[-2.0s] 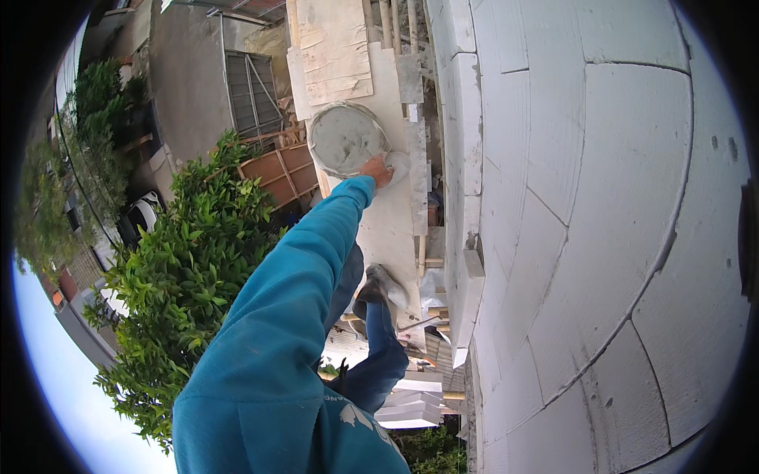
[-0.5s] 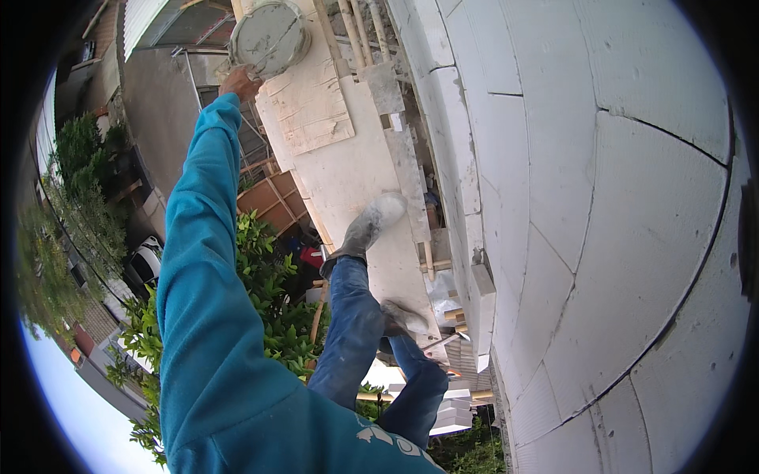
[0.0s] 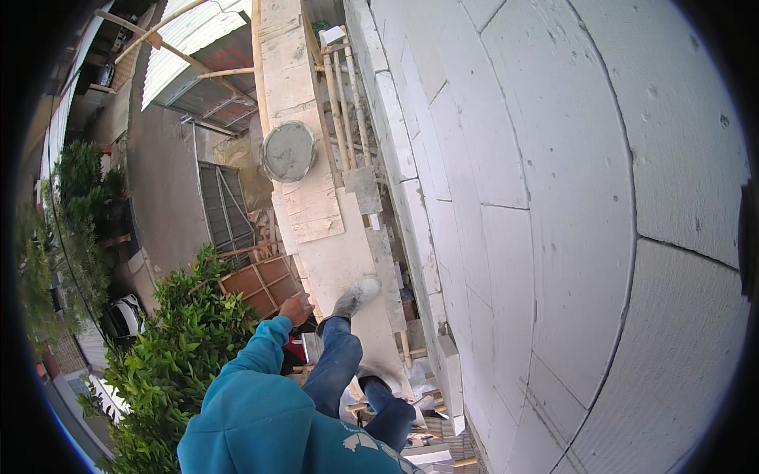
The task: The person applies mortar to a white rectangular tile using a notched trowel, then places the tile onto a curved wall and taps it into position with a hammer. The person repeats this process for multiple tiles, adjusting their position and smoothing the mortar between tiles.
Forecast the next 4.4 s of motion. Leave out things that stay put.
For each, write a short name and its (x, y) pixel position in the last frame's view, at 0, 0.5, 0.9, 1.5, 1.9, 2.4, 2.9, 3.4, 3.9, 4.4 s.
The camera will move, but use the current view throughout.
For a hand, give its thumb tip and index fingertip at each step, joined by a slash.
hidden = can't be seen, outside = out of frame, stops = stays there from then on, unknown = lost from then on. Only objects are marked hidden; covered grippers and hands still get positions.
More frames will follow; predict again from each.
left hand: (315, 306)/(311, 295) (320, 333)/(317, 325) (319, 356)/(316, 352) (309, 335)/(306, 322) (250, 382)/(262, 370) (260, 390)/(259, 372) (266, 404)/(270, 381) (264, 375)/(270, 358) (272, 361)/(281, 346) (270, 341)/(282, 329)
right hand: (564, 461)/(570, 463) outside outside outside (387, 457)/(389, 451) (365, 465)/(366, 457) (350, 472)/(351, 463) outside outside/(331, 466) outside

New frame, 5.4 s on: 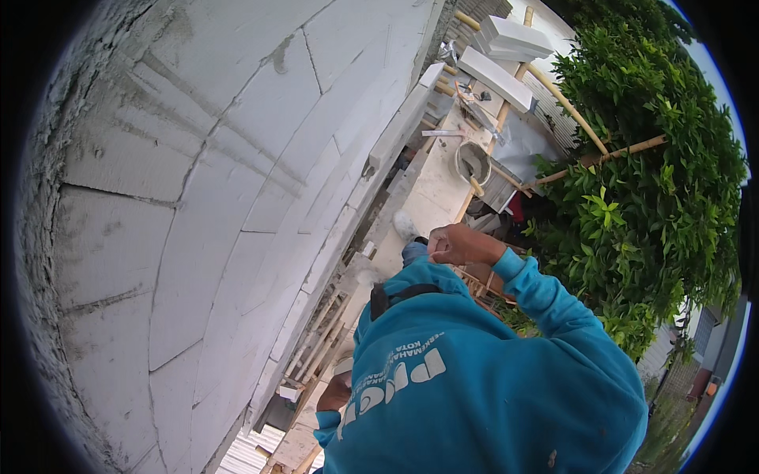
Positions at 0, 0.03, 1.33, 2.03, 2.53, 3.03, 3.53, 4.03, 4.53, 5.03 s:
left hand: (361, 379)/(361, 371) (359, 379)/(360, 371) (365, 318)/(362, 305) (304, 286)/(299, 281) (327, 291)/(322, 285) (319, 296)/(314, 293) (341, 265)/(339, 262) (347, 200)/(329, 193) (300, 164)/(286, 183) (283, 150)/(268, 174)
right hand: (438, 264)/(439, 258) (431, 260)/(433, 255) (445, 269)/(447, 268) (454, 269)/(455, 271) (461, 273)/(462, 279) (459, 275)/(463, 277) (469, 244)/(469, 248) (487, 226)/(487, 230) (484, 207)/(482, 211) (485, 193)/(483, 197)

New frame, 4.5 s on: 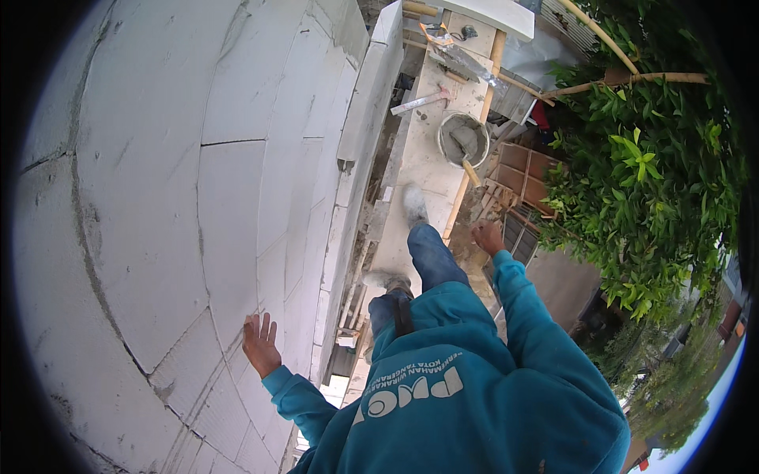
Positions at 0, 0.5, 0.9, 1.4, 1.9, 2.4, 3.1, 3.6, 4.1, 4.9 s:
metal claw hammer with red marks: (423, 102) (423, 102) (423, 102) (423, 102) (423, 102) (423, 102) (423, 102) (423, 102) (423, 97) (385, 159)
thin metal rod: hidden hidden hidden hidden hidden hidden (415, 79) (378, 165) (367, 224) (318, 256)
left hand: (242, 326)/(245, 320) (222, 339)/(227, 331) (225, 337)/(227, 325) (301, 304)/(294, 301) (368, 285)/(351, 281) (379, 278)/(362, 273) (376, 246)/(363, 244) (377, 161)/(378, 165) (375, 226)/(379, 229) (323, 260)/(327, 262)
right hand: (471, 228)/(470, 228) (469, 217)/(467, 218) (470, 249)/(471, 248) (461, 188)/(464, 187) (439, 90)/(443, 87) (434, 72)/(444, 70) (416, 94)/(421, 95) (390, 163)/(390, 161) (403, 97)/(403, 103) (378, 174)/(382, 172)

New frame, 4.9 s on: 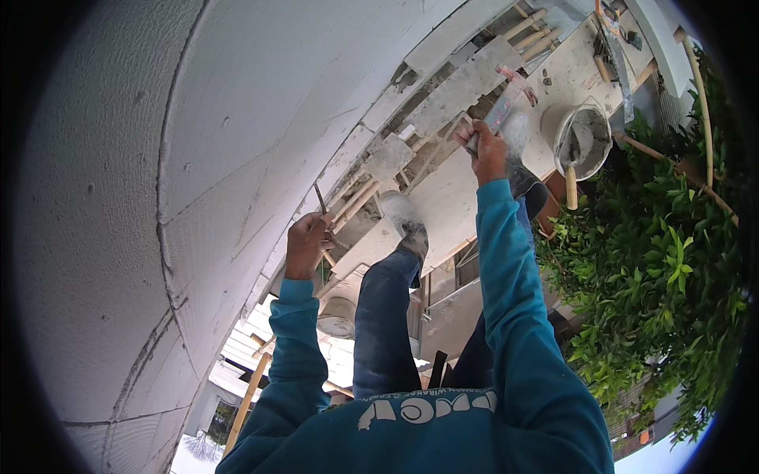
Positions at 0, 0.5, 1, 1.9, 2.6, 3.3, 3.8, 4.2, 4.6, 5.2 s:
metal claw hammer with red marks: (500, 109) (447, 191) (458, 190) (460, 180) (456, 184) (456, 198) (443, 194) (439, 191) (439, 192) (380, 192)
thin metal rod: (321, 204) (282, 214) (280, 217) (280, 216) (295, 297) (322, 256) (337, 208) (346, 175) (358, 153) (357, 157)
left hand: (328, 217)/(332, 219) (284, 220)/(289, 222) (279, 222)/(285, 225) (280, 224)/(285, 224) (297, 300)/(299, 301) (324, 263)/(325, 261) (340, 213)/(342, 210) (346, 178)/(351, 175) (356, 151)/(359, 148) (355, 154)/(356, 152)
right hand: (475, 122)/(478, 122) (429, 200)/(429, 202) (444, 196)/(441, 199) (445, 186)/(440, 186) (441, 192)/(440, 193) (442, 205)/(446, 204) (430, 196)/(434, 194) (423, 188)/(429, 186) (423, 188)/(430, 186) (372, 194)/(375, 193)

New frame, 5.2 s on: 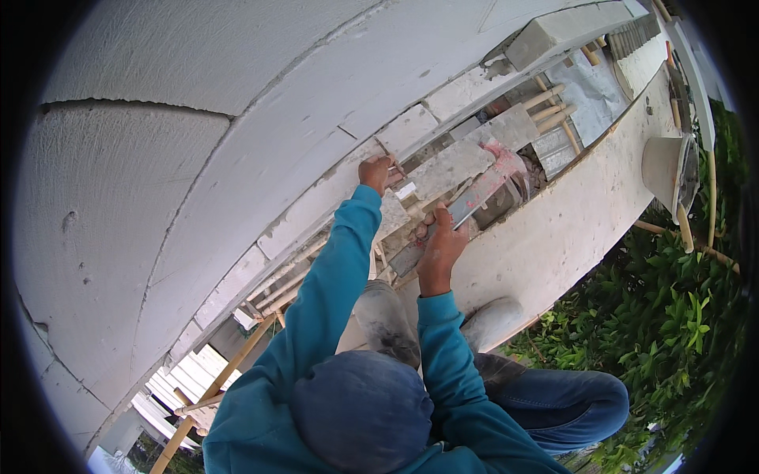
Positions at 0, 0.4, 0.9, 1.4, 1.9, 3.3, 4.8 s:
metal claw hammer with red marks: (472, 198) (435, 212) (425, 221) (411, 226) (393, 234) (391, 241) (368, 234)
thin metal rod: (393, 162) (382, 166) (385, 159) (367, 192) (354, 193) stops
left hand: (392, 155)/(392, 155) (380, 159)/(380, 159) (387, 153)/(382, 155) (361, 181)/(359, 181) (348, 183)/(345, 186) stops
right hand: (441, 205)/(444, 207) (408, 220)/(413, 221) (406, 222)/(406, 224) (395, 225)/(395, 228) (376, 233)/(378, 236) (375, 240)/(374, 235) (357, 239)/(358, 240)

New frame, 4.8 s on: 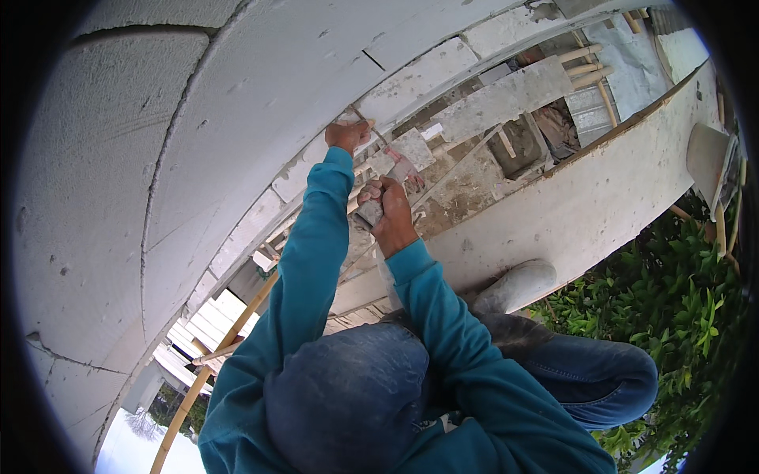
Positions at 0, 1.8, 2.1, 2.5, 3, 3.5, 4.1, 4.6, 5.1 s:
metal claw hammer with red marks: (395, 178) (403, 198) (410, 191) (414, 187) (415, 176) (407, 175) stops
right hand: (382, 182)/(383, 184) (391, 181)/(393, 185) (395, 181)/(397, 183) (402, 179)/(399, 183) (402, 173)/(397, 179) (397, 173)/(390, 174) (402, 176)/(398, 177) (404, 174)/(399, 177) (397, 175)/(389, 175)

